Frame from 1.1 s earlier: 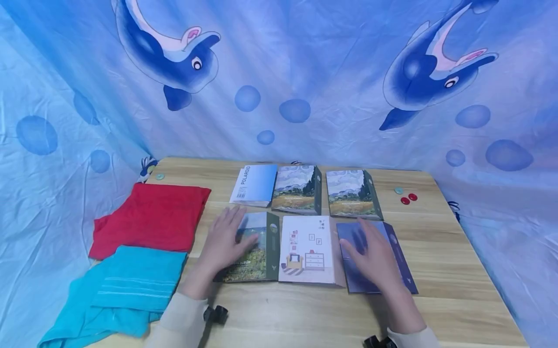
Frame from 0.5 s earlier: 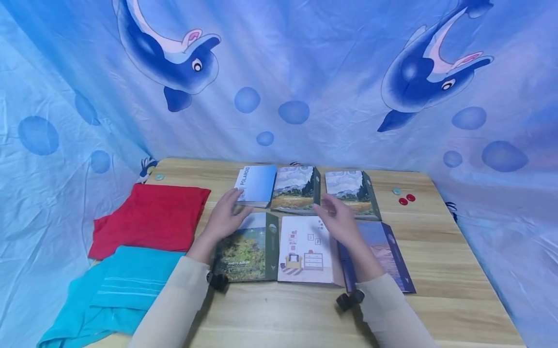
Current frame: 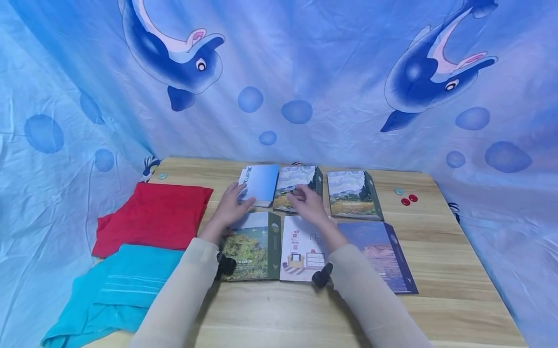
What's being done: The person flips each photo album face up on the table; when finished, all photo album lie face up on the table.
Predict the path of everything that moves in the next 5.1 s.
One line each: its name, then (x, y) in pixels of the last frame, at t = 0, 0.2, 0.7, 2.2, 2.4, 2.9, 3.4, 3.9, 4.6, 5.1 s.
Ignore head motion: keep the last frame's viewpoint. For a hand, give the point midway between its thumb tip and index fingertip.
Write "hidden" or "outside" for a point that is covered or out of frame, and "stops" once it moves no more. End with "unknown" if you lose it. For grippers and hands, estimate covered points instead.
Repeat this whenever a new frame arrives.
left hand: (244, 190) (242, 189) (246, 193) (253, 182) (249, 179) (235, 183) (233, 187) (251, 185) (278, 195) (290, 194)
right hand: (286, 190) (276, 190) (265, 189) (260, 182) (257, 185) (253, 191) (259, 190) (284, 189) (318, 189) (321, 195)

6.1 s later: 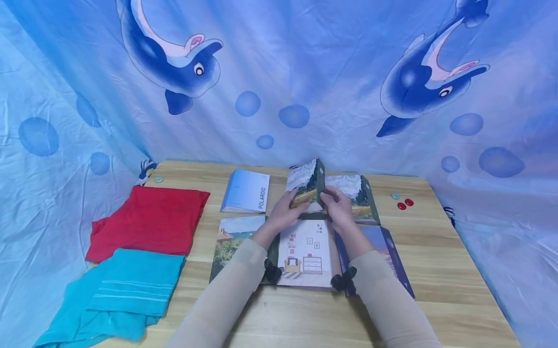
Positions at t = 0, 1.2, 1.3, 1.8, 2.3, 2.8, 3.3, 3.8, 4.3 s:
left hand: (298, 195) (291, 183) (288, 183) (278, 186) (280, 192) (296, 189) (327, 197) (338, 197) (341, 197)
right hand: (318, 190) (309, 183) (307, 186) (307, 195) (311, 197) (326, 191) (361, 189) (372, 197) (373, 199)

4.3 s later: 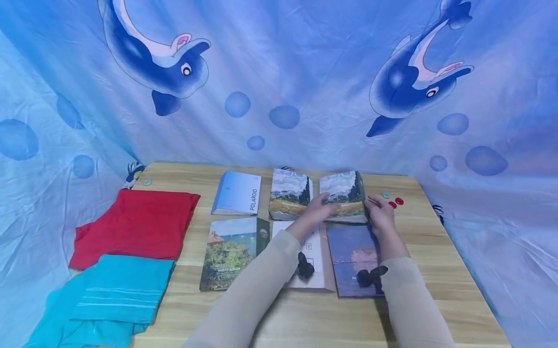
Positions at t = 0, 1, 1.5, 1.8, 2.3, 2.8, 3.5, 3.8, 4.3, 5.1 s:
left hand: (332, 197) (344, 188) (332, 182) (334, 184) (335, 187) (326, 193) (303, 207) (283, 213) (256, 235) (241, 271)
right hand: (364, 198) (356, 185) (346, 190) (344, 195) (353, 196) (358, 195) (329, 205) (315, 212) (289, 223) (256, 244)

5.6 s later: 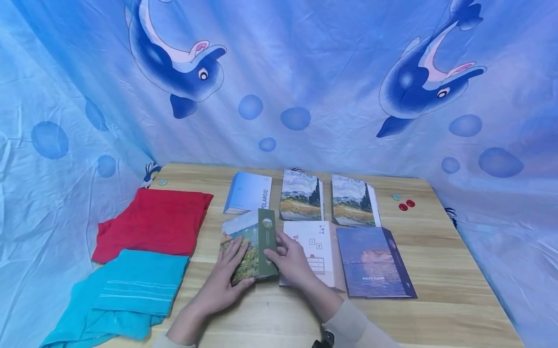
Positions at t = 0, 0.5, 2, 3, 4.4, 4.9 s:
green garden painting photo album: (252, 246) (263, 238) (240, 242) (235, 242) stops
left hand: (247, 262) (253, 252) (211, 241) (248, 236) (306, 270) (294, 266)
right hand: (264, 240) (268, 232) (250, 247) (286, 228) (322, 231) (324, 235)

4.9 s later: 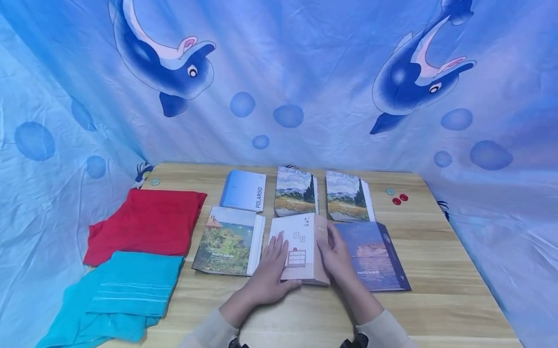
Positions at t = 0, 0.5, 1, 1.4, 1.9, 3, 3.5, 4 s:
pale pink furniture illustration photo album: (299, 249) (315, 244) (320, 241) (302, 242) (297, 244) (292, 247) stops
left hand: (290, 263) (303, 261) (308, 253) (291, 238) (279, 233) (312, 244) (343, 259) (355, 273)
right hand: (319, 231) (336, 224) (329, 221) (311, 226) (306, 233) (359, 221) (375, 239) (372, 244)

